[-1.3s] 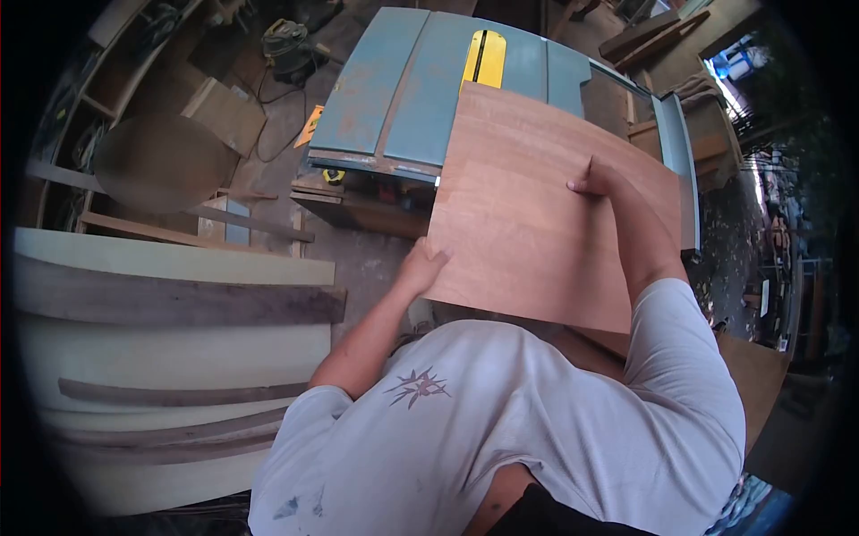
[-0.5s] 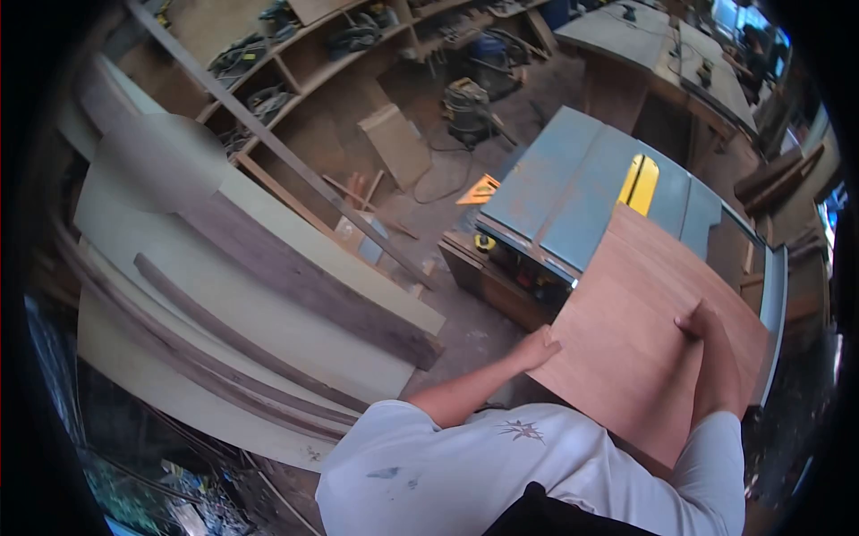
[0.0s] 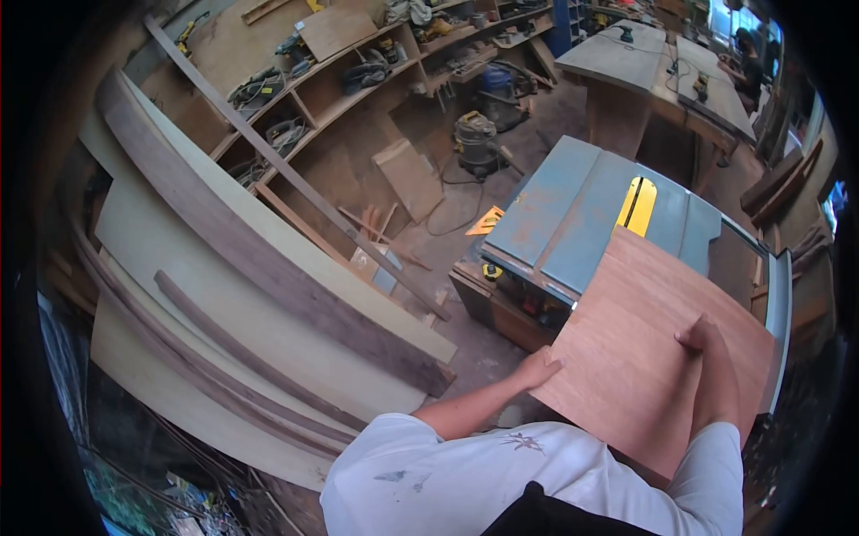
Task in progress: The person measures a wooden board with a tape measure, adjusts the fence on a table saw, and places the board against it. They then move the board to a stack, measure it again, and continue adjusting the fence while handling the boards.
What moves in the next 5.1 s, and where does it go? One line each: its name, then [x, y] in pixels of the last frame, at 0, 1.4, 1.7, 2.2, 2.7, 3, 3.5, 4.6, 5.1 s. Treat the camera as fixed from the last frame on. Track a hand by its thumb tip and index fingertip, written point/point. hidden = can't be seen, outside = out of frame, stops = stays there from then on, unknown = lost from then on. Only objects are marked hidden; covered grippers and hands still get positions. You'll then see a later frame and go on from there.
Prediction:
reddish plywood board: [652, 346] [653, 346] [657, 339] [661, 335] [659, 335] [664, 336] [687, 370] [698, 361] [698, 361]
yellow and black tape measure: [491, 269] [491, 269] [491, 269] [491, 269] [473, 281] [509, 296] [655, 352] [572, 383] [660, 419]
left hand: [564, 362]/[555, 354] [513, 317]/[507, 319] [518, 264]/[507, 254] [512, 269]/[500, 261] [479, 277]/[462, 270] [500, 288]/[501, 277] [665, 328]/[677, 330] [602, 394]/[597, 395] [685, 385]/[681, 385]
right hand: [676, 340]/[708, 313] [677, 337]/[706, 313] [679, 344]/[710, 314] [680, 347]/[710, 314] [678, 343]/[710, 312] [685, 344]/[708, 318] [691, 341]/[705, 329] [791, 394]/[779, 399] [675, 403]/[682, 382]

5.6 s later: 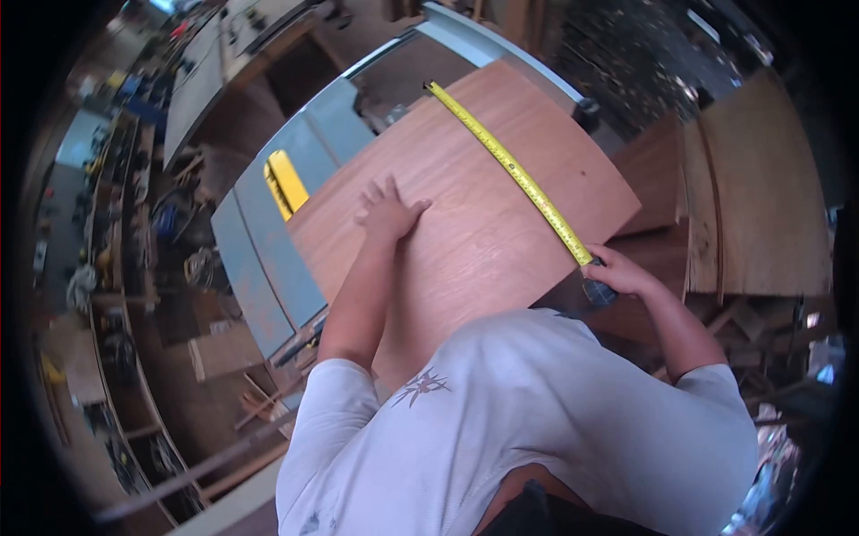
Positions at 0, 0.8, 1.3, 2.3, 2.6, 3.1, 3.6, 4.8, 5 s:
yellow and black tape measure: [599, 285] [621, 306] [622, 303] [366, 305] [290, 292] [256, 248] [259, 245] [313, 339] [350, 367]
right hand: [585, 271]/[581, 255] [612, 304]/[617, 278] [613, 304]/[618, 277] [410, 187]/[414, 203] [386, 159]/[389, 165] [387, 131]/[384, 135] [386, 128]/[383, 134] [348, 170]/[350, 183] [338, 301]/[349, 307]

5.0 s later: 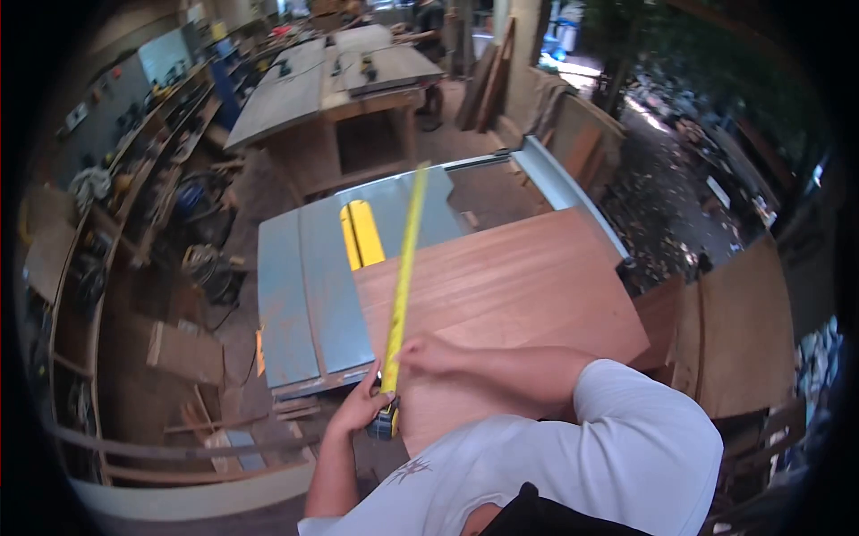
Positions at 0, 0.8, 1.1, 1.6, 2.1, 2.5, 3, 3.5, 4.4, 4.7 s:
reddish plywood board: [503, 311] [495, 310] [506, 308] [528, 316] [506, 333] [486, 330] [490, 336] [486, 336] [489, 328] [480, 333]
yellow and black tape measure: [384, 421] [412, 458] [311, 432] [280, 399] [303, 392] stops
left hand: [393, 397]/[377, 362] [397, 437]/[370, 410] [283, 410]/[287, 409] [253, 383]/[262, 389] [290, 413]/[293, 416] [411, 421]/[393, 407] [415, 429]/[396, 418] stops
right hand: [397, 356]/[403, 366] [421, 430]/[430, 430] [465, 298]/[468, 281] [479, 298]/[484, 265] [474, 299]/[481, 268] [489, 266]/[494, 246] [509, 257]/[513, 235] [507, 261]/[511, 238] [490, 293]/[499, 255] [493, 291]/[504, 253]

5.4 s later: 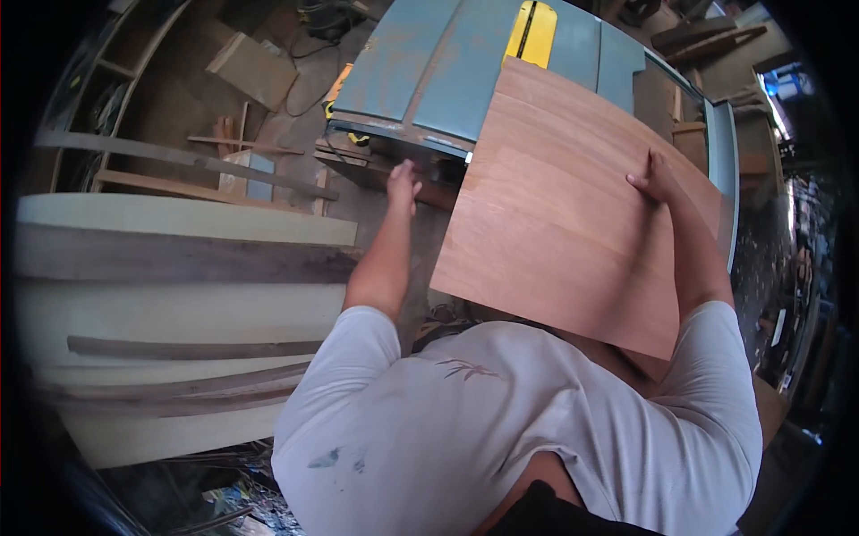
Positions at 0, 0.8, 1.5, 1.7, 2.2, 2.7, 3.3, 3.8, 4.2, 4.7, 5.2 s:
reddish plywood board: [577, 208] [594, 214] [627, 226] [625, 218] [625, 204] [629, 185] [661, 183] [660, 153] [668, 150] [660, 124] [637, 98]
left hand: [406, 159]/[413, 160] [428, 197]/[426, 188] [527, 320]/[558, 276] [532, 312]/[562, 269] [538, 295]/[568, 252] [544, 269]/[576, 227] [558, 226]/[583, 188] [569, 199]/[585, 164] [577, 184]/[588, 146] [595, 171]/[584, 147] [615, 221]/[616, 207]
right hand: [629, 178]/[653, 149] [628, 182]/[651, 156] [640, 186]/[661, 154] [640, 182]/[661, 149] [640, 168]/[660, 138] [642, 153]/[660, 130] [622, 279]/[638, 216] [627, 234]/[644, 191] unknown

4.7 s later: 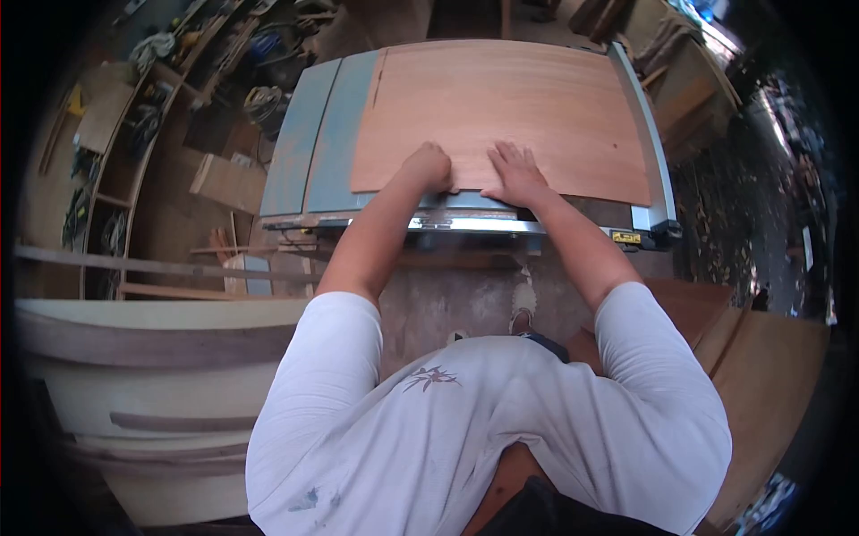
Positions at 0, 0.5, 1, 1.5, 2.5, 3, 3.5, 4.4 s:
reddish plywood board: [499, 111] [473, 100] [483, 75] [490, 65] [499, 35] [498, 33] [486, 30] [476, 22]
left hand: [452, 190]/[436, 173] [462, 228]/[459, 215] [336, 255]/[348, 252] [326, 243]/[338, 235] [430, 285]/[431, 286] [511, 149]/[498, 135] [487, 96]/[480, 95] [470, 38]/[469, 38]
right hand: [486, 195]/[491, 150] [485, 167]/[491, 127] [487, 144]/[492, 107] [486, 124]/[491, 90] [484, 74]/[487, 50] [497, 44]/[491, 39] [499, 45]/[490, 40] [548, 47]/[531, 35]

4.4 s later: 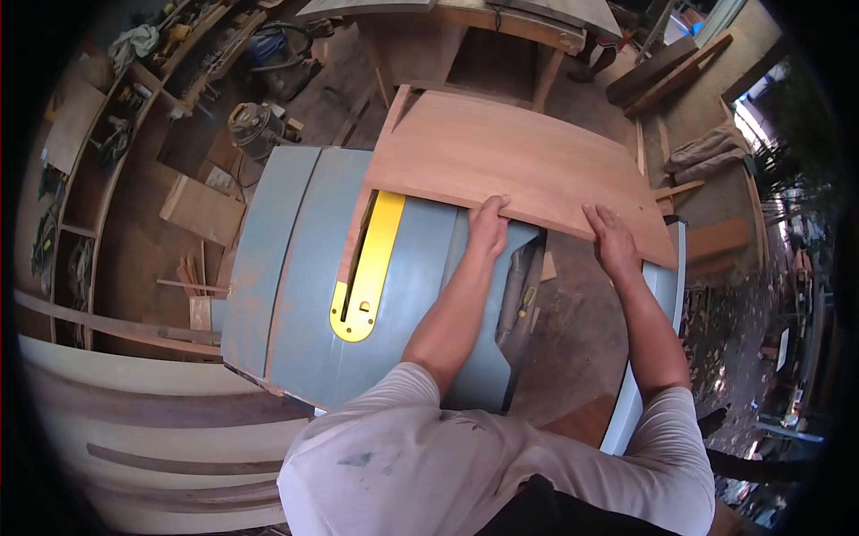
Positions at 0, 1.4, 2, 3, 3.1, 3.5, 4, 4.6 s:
reddish plywood board: [521, 161] outside outside outside [328, 516] [308, 489] [427, 388] [335, 434]
left hand: [505, 197]/[503, 189] outside outside [194, 448]/[166, 414] [179, 408]/[150, 371] [169, 364]/[160, 331] [156, 315]/[169, 293] [189, 409]/[196, 396]
right hand: [604, 233]/[589, 207] outside outside outside outside unknown

